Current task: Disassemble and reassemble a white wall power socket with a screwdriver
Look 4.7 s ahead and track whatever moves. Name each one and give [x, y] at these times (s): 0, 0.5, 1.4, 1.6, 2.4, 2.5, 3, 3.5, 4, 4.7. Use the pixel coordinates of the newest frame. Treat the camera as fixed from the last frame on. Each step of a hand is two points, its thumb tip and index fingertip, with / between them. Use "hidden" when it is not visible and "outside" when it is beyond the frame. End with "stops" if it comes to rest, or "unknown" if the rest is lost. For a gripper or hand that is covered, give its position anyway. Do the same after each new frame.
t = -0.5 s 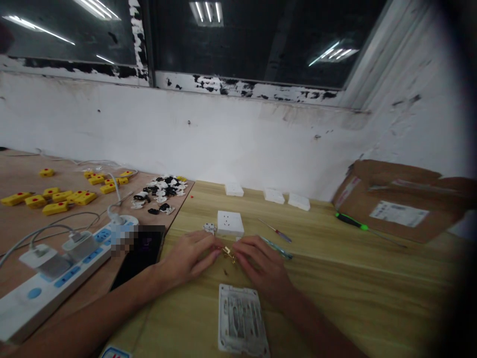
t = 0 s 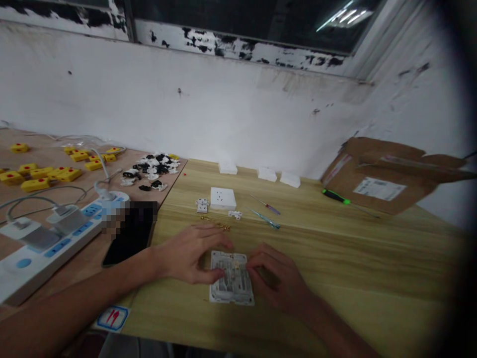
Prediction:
left hand: [223, 274]/[233, 250] [232, 299]/[235, 260] [227, 291]/[232, 261] [227, 291]/[232, 262] [229, 288]/[230, 262] [229, 288]/[231, 262] [230, 289]/[231, 262] [230, 288]/[232, 262] [235, 293]/[235, 270] [232, 280]/[232, 261]

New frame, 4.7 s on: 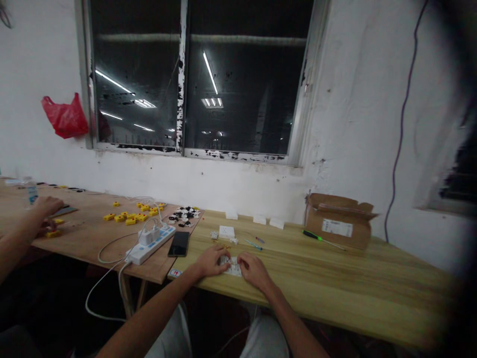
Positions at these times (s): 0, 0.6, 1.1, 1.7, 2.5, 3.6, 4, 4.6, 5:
brass contact strip: hidden hidden hidden hidden [222, 237] [227, 250] [226, 257] stops
left hand: [229, 264]/[230, 257] [230, 265]/[230, 258] [230, 265]/[230, 257] [230, 265]/[230, 257] [218, 243]/[223, 236] [223, 245]/[225, 246] [223, 254]/[225, 256] stops
right hand: [236, 262]/[239, 264] [238, 264]/[238, 266] [242, 265]/[236, 267] [241, 264]/[236, 266] [231, 247]/[228, 246] [232, 253]/[231, 255] [230, 259]/[228, 262] [228, 263]/[227, 267] [227, 263]/[226, 267]

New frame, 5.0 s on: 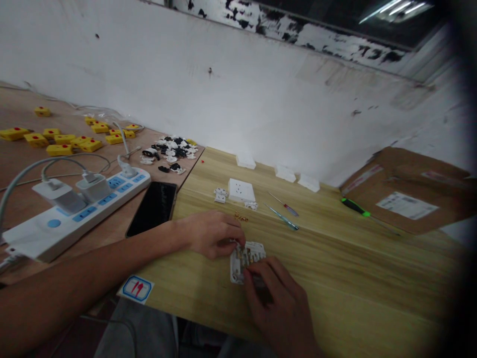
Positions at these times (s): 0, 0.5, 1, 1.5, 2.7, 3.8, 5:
small screwdriver with blue and red handle: [287, 207] [287, 207] [287, 207] [287, 207] [287, 207] [291, 208] [276, 215]
small brass screw terminal: hidden hidden hidden hidden [242, 216] [243, 213] [243, 204]
left hand: [233, 245]/[243, 248] [234, 244]/[243, 248] [235, 244]/[243, 247] [234, 244]/[242, 248] [229, 216]/[231, 213] [241, 212]/[242, 212] [247, 207]/[243, 205]
right hand: [250, 272]/[248, 277] [249, 270]/[247, 272] [249, 269]/[245, 268] [249, 271]/[245, 266] [256, 208]/[246, 205] [287, 216]/[285, 215] [286, 221]/[280, 216]

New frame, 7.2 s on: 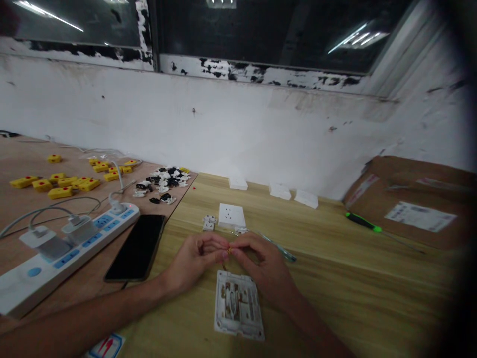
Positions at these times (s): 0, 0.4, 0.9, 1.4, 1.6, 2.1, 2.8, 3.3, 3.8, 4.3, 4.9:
right hand: [235, 248]/[230, 250] [234, 250]/[228, 254] [232, 250]/[228, 255] [231, 251]/[232, 261] [236, 247]/[237, 260] [233, 249]/[233, 252] [233, 247]/[235, 253] [231, 251]/[231, 254] [234, 250]/[232, 256] [235, 249]/[235, 256] [234, 249]/[237, 260]

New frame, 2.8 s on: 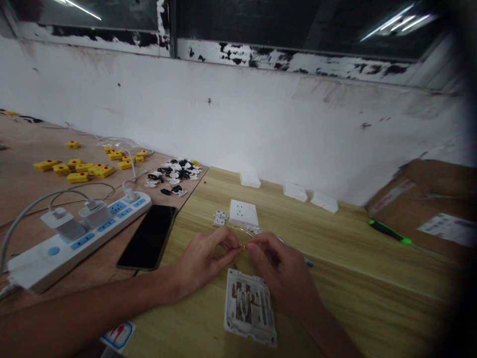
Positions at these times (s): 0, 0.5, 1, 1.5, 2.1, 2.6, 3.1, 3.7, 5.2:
small brass screw terminal: [244, 248] [241, 249] [240, 247] [243, 248] [242, 248] [240, 248] [241, 250] [239, 283] [235, 290]
left hand: [239, 252]/[237, 251] [239, 253]/[237, 251] [239, 253]/[237, 251] [239, 252]/[237, 251] [238, 253]/[238, 253] [237, 254]/[237, 253] [239, 251]/[237, 248] [230, 317]/[245, 263] [224, 268]/[246, 251]
right hand: [249, 247]/[249, 253] [245, 250]/[245, 254] [249, 249]/[246, 256] [250, 249]/[250, 256] [249, 249]/[251, 260] [249, 251]/[245, 255] [247, 253]/[241, 255] [248, 283]/[242, 285] [290, 247]/[285, 246]

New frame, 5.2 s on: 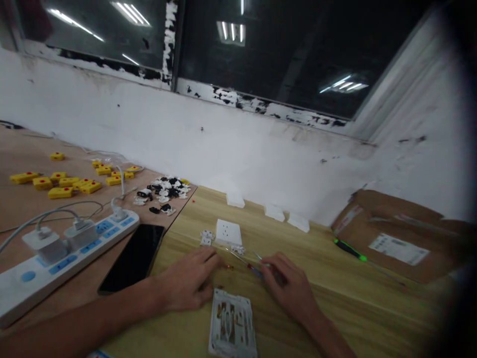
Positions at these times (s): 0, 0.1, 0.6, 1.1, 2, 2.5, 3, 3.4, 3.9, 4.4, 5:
small screwdriver with blue and red handle: [250, 266] [254, 270] [268, 275] [262, 274] [241, 257] [241, 257] hidden hidden hidden hidden hidden
small brass screw terminal: [225, 266] [225, 266] [225, 266] [221, 265] [215, 256] [217, 260] [219, 260] [216, 254] [218, 253] [221, 259] [225, 269]
left hand: [209, 292]/[230, 273] [212, 280]/[229, 267] [226, 275]/[230, 267] [224, 266]/[228, 268] [216, 255]/[222, 248] [218, 256]/[223, 255] [221, 257]/[223, 259] [222, 256]/[223, 255] [220, 254]/[223, 249] [225, 262]/[223, 257] [229, 271]/[233, 266]
right hand: [268, 267]/[264, 266] [261, 272]/[258, 267] [263, 277]/[258, 275] [257, 275]/[253, 274] [227, 284]/[223, 289] [229, 283]/[228, 291] [244, 279]/[242, 285] [236, 268]/[230, 268] [227, 269]/[225, 273] [239, 263]/[235, 264] [235, 271]/[231, 272]

